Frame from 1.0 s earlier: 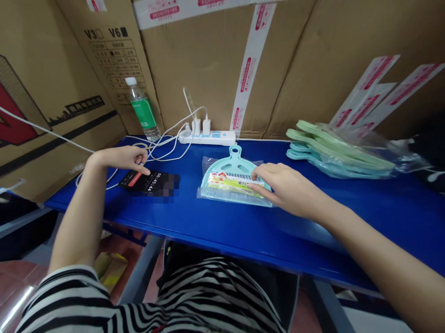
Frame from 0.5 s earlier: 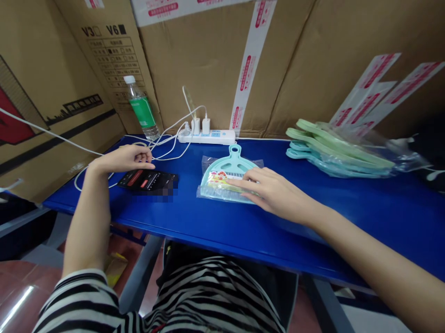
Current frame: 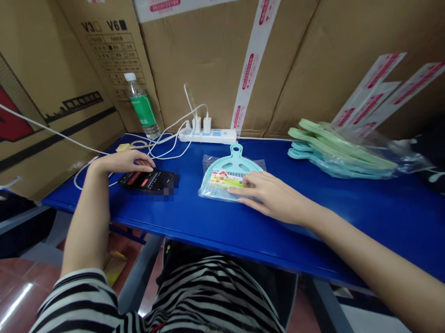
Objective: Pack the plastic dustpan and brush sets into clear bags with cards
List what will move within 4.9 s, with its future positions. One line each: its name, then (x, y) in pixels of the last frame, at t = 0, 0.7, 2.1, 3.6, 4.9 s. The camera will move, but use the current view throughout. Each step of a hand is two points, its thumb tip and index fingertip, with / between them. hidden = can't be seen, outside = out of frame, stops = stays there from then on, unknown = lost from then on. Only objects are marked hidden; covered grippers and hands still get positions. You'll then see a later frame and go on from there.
left hand: (155, 170)/(153, 173) (164, 158)/(164, 165) (211, 192)/(209, 187) (208, 191)/(207, 191) (209, 193)/(214, 191)
right hand: (237, 198)/(227, 194) (234, 205)/(227, 193) (265, 197)/(254, 201) (296, 151)/(311, 126) (307, 148)/(305, 140)

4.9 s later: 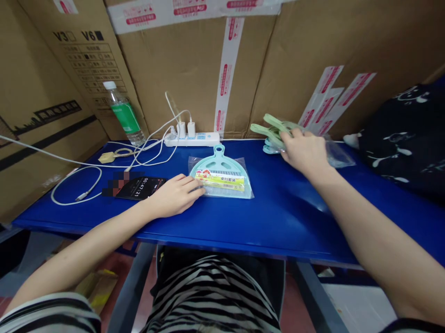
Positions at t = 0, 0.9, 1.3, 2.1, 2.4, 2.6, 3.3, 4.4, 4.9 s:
bagged light blue dustpan and brush set: (220, 177) (220, 176) (221, 176) (209, 177) (205, 172) stops
stack of bagged green and blue dustpan sets: (304, 144) (306, 147) (311, 147) (284, 160) (278, 161) stops
left hand: (197, 195)/(202, 193) (197, 196)/(202, 193) (197, 196)/(202, 194) (193, 190)/(199, 184) (192, 186)/(191, 181) (189, 178)/(186, 176) (161, 166)/(167, 169) (165, 168)/(174, 174) (165, 169)/(174, 175)
right hand: (280, 147)/(277, 140) (285, 148)/(278, 154) (284, 150)/(281, 151) (258, 170)/(256, 173) (256, 171)/(248, 173) (249, 174)/(245, 172) (229, 184)/(223, 181) (237, 176)/(231, 181) (252, 171)/(250, 142)

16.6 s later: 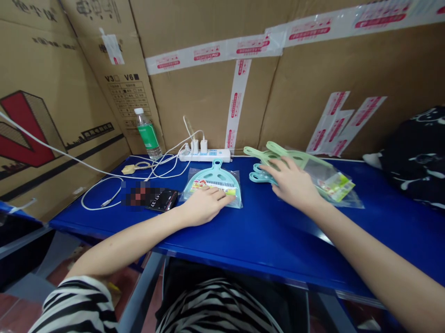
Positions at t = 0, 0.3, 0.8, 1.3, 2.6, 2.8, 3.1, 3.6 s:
stack of bagged green and blue dustpan sets: (305, 176) (313, 174) (320, 172) (316, 173) stops
left hand: (221, 204)/(232, 198) (222, 206)/(235, 204) (228, 221)/(243, 223) (222, 212)/(222, 215) (176, 180)/(174, 189) (176, 182)/(175, 191) (175, 182)/(171, 196) (176, 183)/(172, 198)
right hand: (275, 179)/(256, 169) (282, 176)/(264, 166) (288, 175)/(272, 162) (235, 209)/(225, 204) (236, 208)/(227, 205) (236, 207)/(227, 205) (238, 205)/(229, 205) (239, 202)/(230, 202)

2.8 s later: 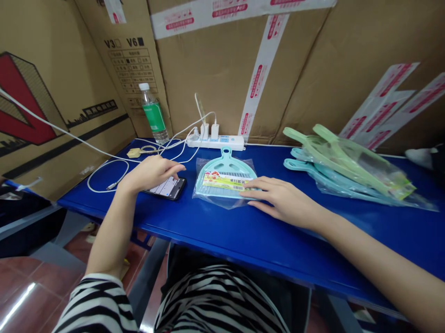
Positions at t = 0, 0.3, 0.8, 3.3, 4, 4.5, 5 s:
right hand: (248, 199)/(238, 196) (250, 197)/(239, 196) (252, 194)/(241, 194) (260, 194)/(270, 203) (261, 193)/(270, 203) (271, 178)/(270, 178) (297, 171)/(277, 169)

